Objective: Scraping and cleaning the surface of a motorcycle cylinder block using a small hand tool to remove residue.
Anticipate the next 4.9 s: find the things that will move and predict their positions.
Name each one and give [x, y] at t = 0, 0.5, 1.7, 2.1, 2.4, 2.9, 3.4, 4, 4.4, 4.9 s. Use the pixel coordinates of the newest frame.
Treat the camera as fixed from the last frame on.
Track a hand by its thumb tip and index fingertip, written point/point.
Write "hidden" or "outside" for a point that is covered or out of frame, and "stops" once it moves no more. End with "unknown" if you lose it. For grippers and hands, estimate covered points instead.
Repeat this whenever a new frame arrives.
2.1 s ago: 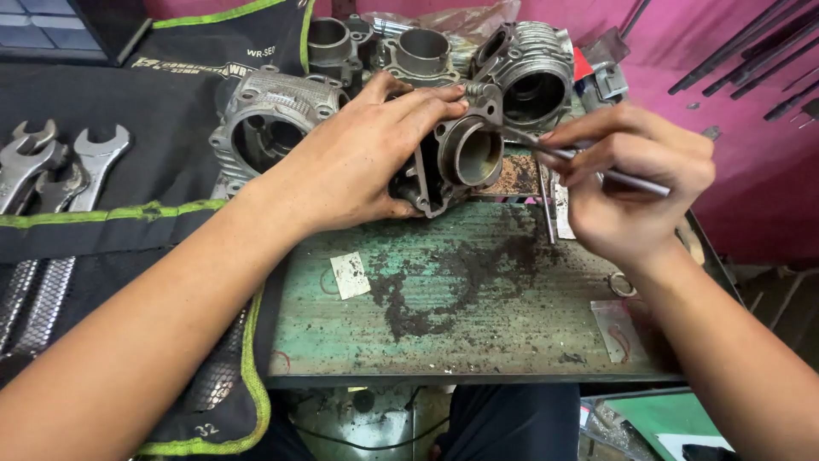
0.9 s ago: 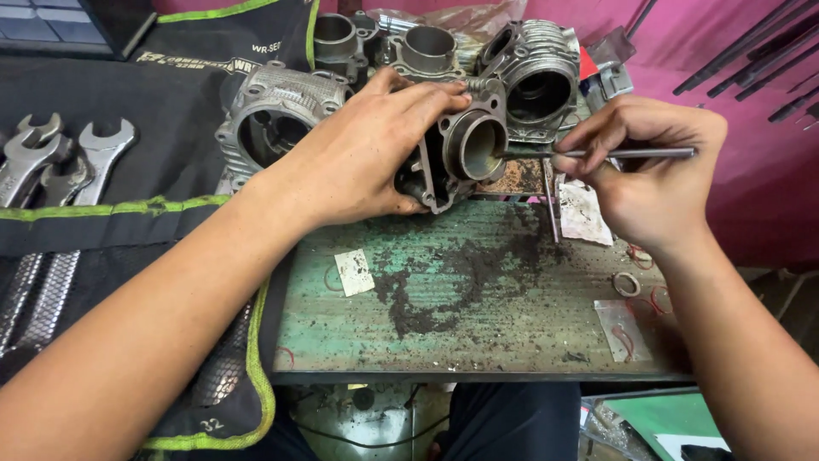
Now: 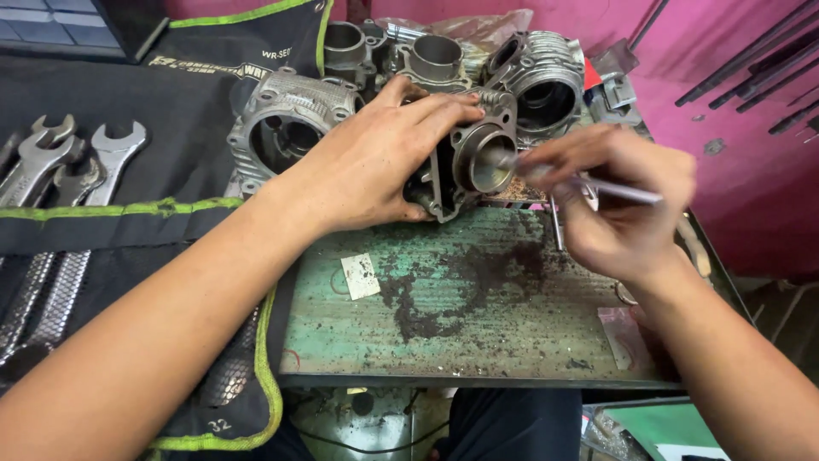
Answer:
thin metal scraper tool: [576, 181] [540, 221] [569, 179] [561, 193] [570, 181] [579, 162] [580, 143] [587, 132] stops
left hand: [426, 233]/[473, 111] [428, 230]/[474, 109] [423, 225]/[462, 106] stops
right hand: [537, 166]/[542, 184] [531, 207]/[530, 231] [532, 171]/[553, 186] [529, 183]/[552, 204] [540, 175]/[564, 193] [549, 164]/[585, 168] [564, 139]/[586, 141] [560, 124]/[594, 127] [564, 130]/[597, 129] [567, 129]/[594, 128]

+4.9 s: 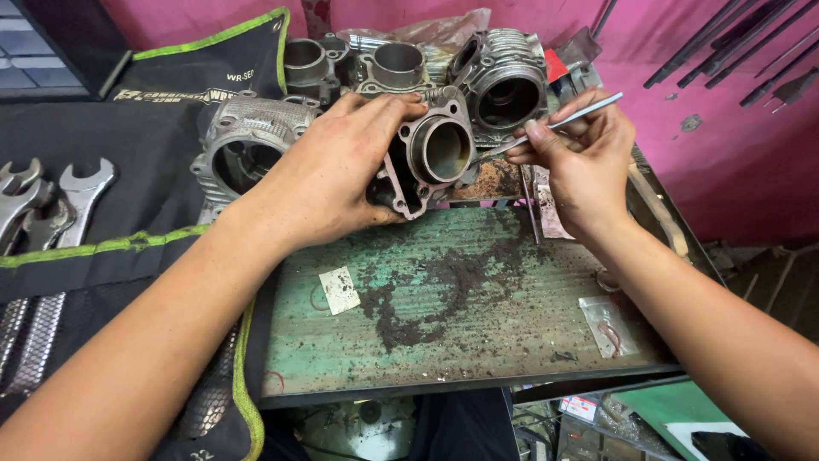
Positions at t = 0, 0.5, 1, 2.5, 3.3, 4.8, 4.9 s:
thin metal scraper tool: [546, 129] [551, 135] [551, 135] [557, 144] [539, 157] [516, 205] [511, 210]
left hand: [403, 231]/[418, 111] [401, 230]/[419, 111] [400, 230]/[418, 106] [392, 232]/[432, 121] [417, 242]/[433, 119] [402, 230]/[428, 113] [405, 231]/[429, 117]
right hand: [529, 125]/[555, 121] [519, 135]/[552, 136] [524, 131]/[554, 134] [529, 133]/[564, 154] [516, 147]/[542, 169] [501, 200]/[517, 210] [497, 208]/[498, 214]

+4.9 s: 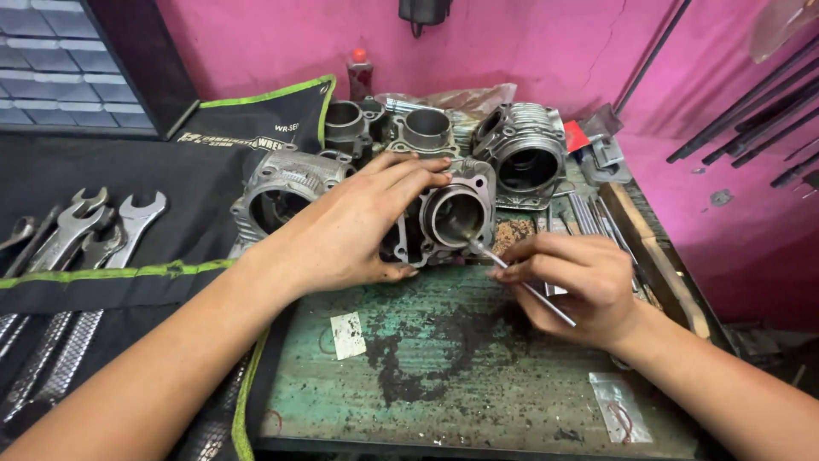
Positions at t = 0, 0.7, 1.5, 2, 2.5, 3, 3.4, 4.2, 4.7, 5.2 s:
finned metal cylinder block: [444, 210] [450, 225] [448, 226] [451, 224] [452, 227] [450, 223] [449, 221] [449, 204] [442, 203] [440, 203]
thin metal scraper tool: [518, 278] [508, 273] [507, 277] [506, 279] [555, 232] [600, 188] [560, 197] [563, 193] [613, 185] [565, 218]
left hand: [416, 285]/[447, 184] [414, 305]/[448, 218] [410, 298]/[450, 212] [412, 294]/[450, 206] [407, 299]/[454, 204] [395, 279]/[451, 190] [432, 285]/[430, 185] [464, 183]/[424, 148] [455, 232]/[454, 145] [451, 219]/[448, 143]
right hand: [504, 275]/[506, 280] [510, 280]/[505, 287] [516, 264]/[492, 275] [515, 281]/[518, 293] [509, 264]/[486, 275] [639, 165]/[648, 176] [594, 163]/[588, 172] [592, 176]/[579, 182] [666, 174]/[646, 183] [509, 260]/[476, 252]

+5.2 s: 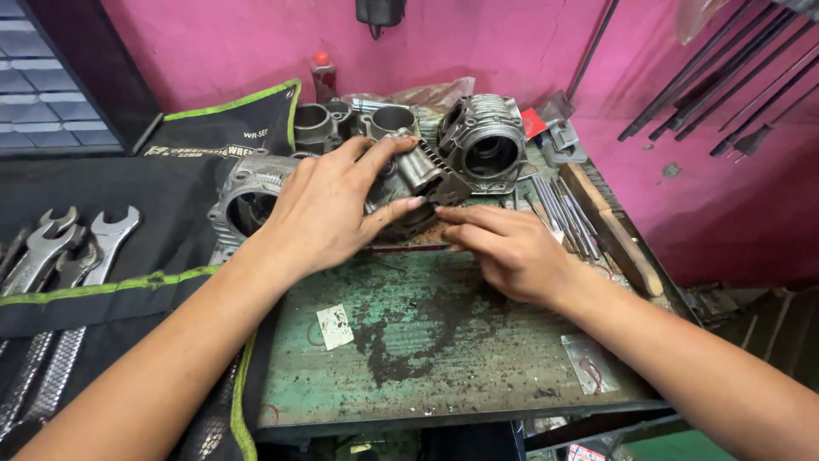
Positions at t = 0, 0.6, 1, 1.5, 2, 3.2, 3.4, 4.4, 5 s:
thin metal scraper tool: [523, 193] [482, 229] [458, 251] hidden hidden [490, 238] [493, 239] [448, 255] [453, 248]
left hand: [420, 204]/[412, 134] [411, 205]/[411, 135] [405, 202]/[405, 134] [405, 204]/[404, 133] [405, 203]/[403, 133] [402, 205]/[400, 132] stops
right hand: [478, 239]/[447, 234] [459, 236]/[446, 234] [456, 264]/[451, 256] [442, 245]/[430, 237] [453, 239]/[433, 238] [479, 226]/[460, 247] [481, 226]/[464, 251] [435, 266]/[449, 263] [439, 248]/[449, 258]

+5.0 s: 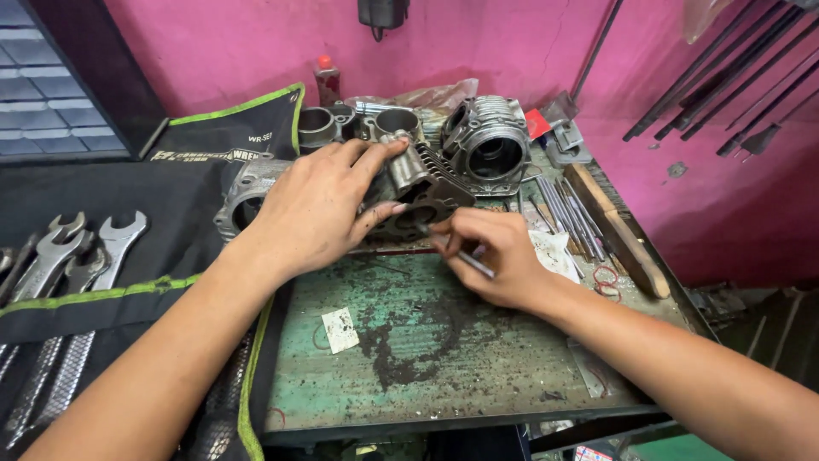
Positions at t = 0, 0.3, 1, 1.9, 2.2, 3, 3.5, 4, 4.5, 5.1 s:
thin metal scraper tool: [457, 251] [458, 249] [468, 249] [464, 261] [465, 252] [457, 235] [463, 230] [476, 222] [470, 225] [493, 255]
right hand: [443, 251]/[452, 260] [438, 249]/[460, 261] [452, 247]/[474, 262] [444, 263]/[463, 272] [451, 254]/[463, 263] [430, 238]/[453, 242] [435, 229]/[457, 238] [443, 223]/[478, 226] [441, 230]/[473, 229] [470, 252]/[493, 269]

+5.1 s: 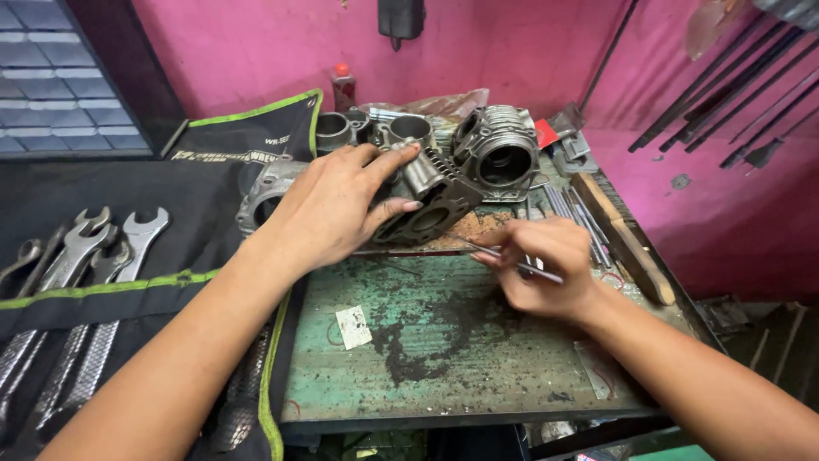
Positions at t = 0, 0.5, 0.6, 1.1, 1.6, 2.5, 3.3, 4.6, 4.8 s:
thin metal scraper tool: [505, 257] [513, 222] [515, 219] [524, 199] [514, 222] [513, 228] [480, 254] [464, 245] [469, 242]
right hand: [483, 254]/[505, 271] [480, 218]/[517, 228] [482, 215]/[519, 225] [492, 197]/[531, 205] [490, 218]/[511, 235] [489, 223]/[510, 247] [490, 252]/[480, 270] [462, 234]/[435, 245] [475, 237]/[459, 255]

